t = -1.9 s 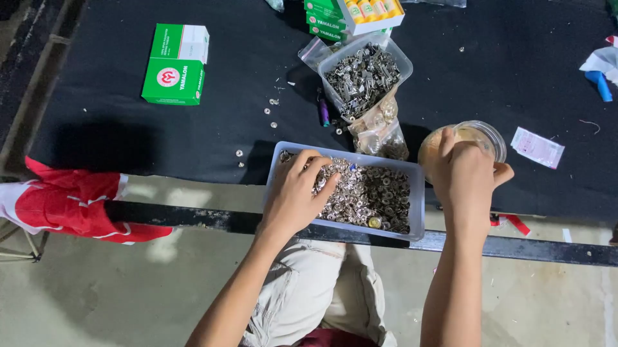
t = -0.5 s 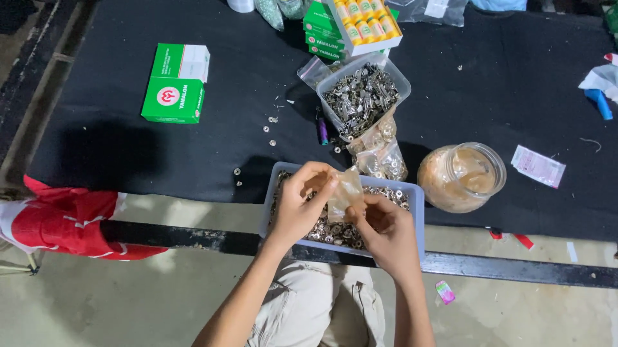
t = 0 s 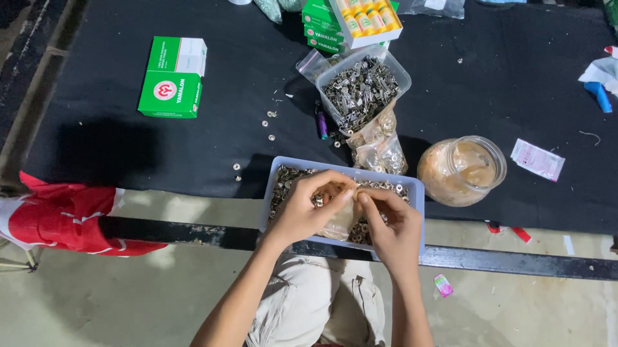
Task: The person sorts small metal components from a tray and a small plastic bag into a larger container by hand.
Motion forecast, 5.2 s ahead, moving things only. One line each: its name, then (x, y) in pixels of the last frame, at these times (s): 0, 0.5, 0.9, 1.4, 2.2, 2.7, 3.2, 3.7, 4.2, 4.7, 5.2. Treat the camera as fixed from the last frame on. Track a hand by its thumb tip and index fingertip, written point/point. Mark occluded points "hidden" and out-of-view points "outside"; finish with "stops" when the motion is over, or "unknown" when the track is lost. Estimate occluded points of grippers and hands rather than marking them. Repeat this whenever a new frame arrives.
small translucent brownish plastic bag: (339, 214) (337, 197) (344, 178) (351, 205) (341, 188) (341, 188) (344, 185) (345, 175) (318, 166) (315, 177) (321, 183)
left hand: (353, 195)/(358, 186) (328, 170)/(335, 168) (315, 164)/(315, 162) (339, 173)/(355, 187) (359, 196)/(373, 180) (352, 196)/(371, 178) (356, 194)/(369, 186) (350, 183)/(366, 178) (331, 169)/(345, 157) (338, 190)/(345, 173) (340, 198)/(350, 172)
right hand: (360, 195)/(356, 191) (348, 205)/(354, 197) (366, 197)/(374, 189) (372, 198)/(392, 179) (363, 192)/(368, 175) (364, 201)/(364, 180) (362, 198)/(365, 163) (363, 197)/(371, 164) (333, 213)/(335, 175) (344, 208)/(337, 195) (339, 233)/(340, 197)

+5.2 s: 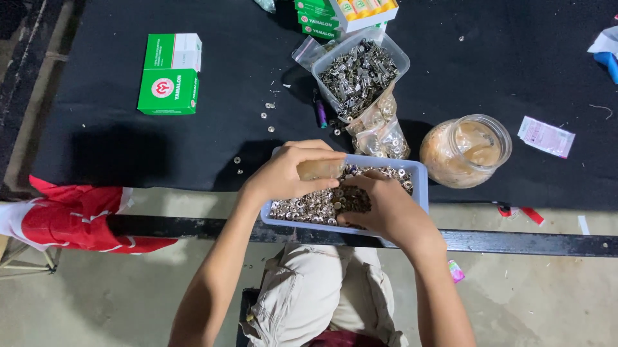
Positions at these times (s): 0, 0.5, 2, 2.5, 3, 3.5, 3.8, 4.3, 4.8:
small translucent brownish plastic bag: (320, 170) (322, 174) (321, 171) (321, 172) (322, 173) (321, 172) (323, 176) (326, 178) (306, 146)
left hand: (339, 184)/(348, 157) (340, 196)/(346, 159) (337, 191)/(343, 159) (337, 192)/(343, 161) (338, 193)/(344, 161) (337, 193)/(344, 161) (336, 201)/(345, 163) (337, 202)/(343, 169) (303, 124)/(329, 127)
right hand: (341, 219)/(340, 184) (355, 189)/(349, 178) (357, 193)/(354, 185) (359, 196)/(355, 179) (365, 193)/(357, 178) (356, 202)/(354, 188) (361, 189)/(359, 181) (354, 184)/(347, 179) (354, 200)/(348, 189)

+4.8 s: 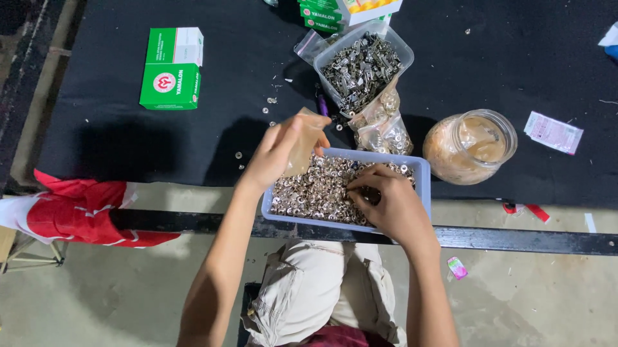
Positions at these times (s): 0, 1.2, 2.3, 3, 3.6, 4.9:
small translucent brownish plastic bag: (304, 141) (322, 199) (323, 193) (314, 198) (337, 180) (317, 171)
left hand: (301, 119)/(327, 122) (307, 190)/(333, 174) (310, 187)/(324, 171) (309, 190)/(304, 169) (354, 188)/(337, 154) (329, 172)/(311, 139)
right hand: (353, 196)/(347, 185) (358, 197)/(356, 189) (368, 176)/(363, 168) (358, 190)/(359, 175) (368, 178)/(367, 168) (360, 185)/(358, 167)

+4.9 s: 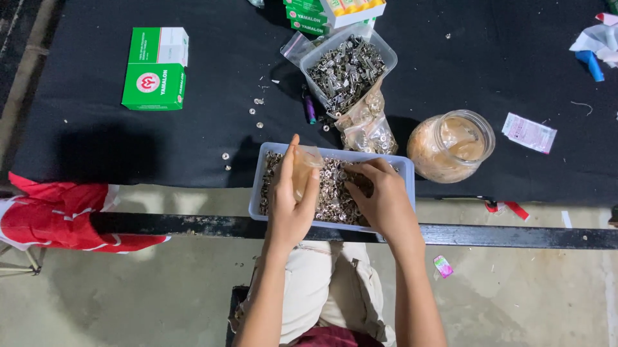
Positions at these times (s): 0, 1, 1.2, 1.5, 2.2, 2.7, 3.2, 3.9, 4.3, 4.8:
small translucent brownish plastic bag: (305, 170) (323, 178) (311, 171) (320, 176) (331, 189) (311, 173) (325, 177) (331, 190) (331, 185) (326, 181)
left hand: (317, 170)/(299, 138) (341, 182)/(326, 148) (329, 170)/(311, 137) (340, 178)/(317, 141) (349, 202)/(341, 158) (328, 172)/(307, 139) (344, 181)/(327, 148) (351, 195)/(333, 170) (349, 187)/(333, 165) (347, 180)/(330, 157)
right hand: (347, 184)/(345, 166) (369, 167)/(359, 160) (350, 190)/(345, 175) (352, 183)/(347, 175) (351, 181)/(350, 175) (351, 181)/(349, 171) (357, 178)/(359, 169) (379, 183)/(367, 186) (360, 191)/(355, 192) (353, 192)/(353, 188)

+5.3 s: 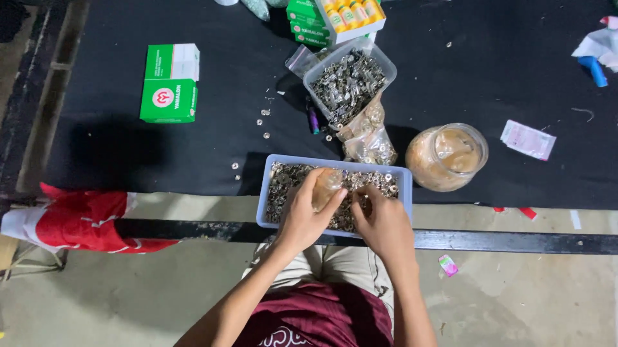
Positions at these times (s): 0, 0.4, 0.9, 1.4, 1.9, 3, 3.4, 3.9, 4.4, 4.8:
small translucent brownish plastic bag: (326, 188) (325, 192) (319, 182) (308, 182) (304, 184) (308, 178) (314, 188) (306, 171) (311, 170) (304, 164)
left hand: (347, 189)/(332, 169) (346, 192)/(331, 170) (329, 192)/(329, 178) (319, 177)/(311, 159) (314, 175)/(300, 162) (322, 181)/(324, 162) (331, 205)/(333, 166) (317, 177)/(318, 153) (319, 174)/(325, 154) (312, 168)/(317, 148)
right hand: (354, 205)/(352, 200) (353, 209)/(350, 198) (348, 203)/(347, 198) (339, 210)/(340, 198) (343, 197)/(345, 188) (344, 187)/(341, 178) (333, 188)/(332, 182) (338, 187)/(339, 176) (329, 201)/(324, 188) (335, 192)/(330, 178)

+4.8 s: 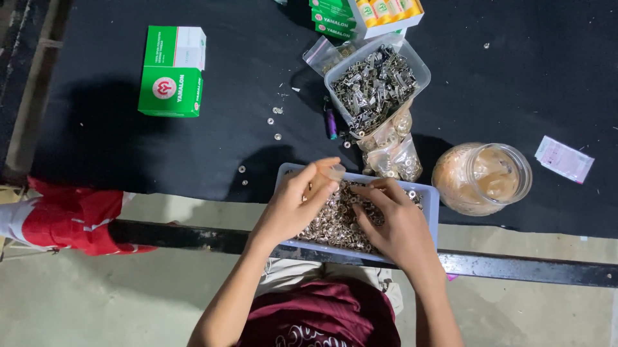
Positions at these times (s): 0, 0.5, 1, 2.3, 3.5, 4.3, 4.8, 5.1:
small translucent brownish plastic bag: (325, 179) (317, 172) (328, 175) (333, 183) (342, 205) (342, 203) (353, 214) (346, 209)
left hand: (335, 186)/(341, 161) (325, 174)/(333, 159) (334, 179)/(341, 163) (338, 185)/(345, 180) (355, 220)/(359, 190) (355, 217)/(359, 188) (371, 226)/(376, 188) (369, 225)/(373, 198)
right hand: (358, 212)/(352, 195) (349, 210)/(345, 205) (383, 223)/(390, 200) (387, 212)/(372, 196) (378, 212)/(369, 198) (387, 230)/(381, 214) (380, 222)/(377, 207) (371, 228)/(372, 212)

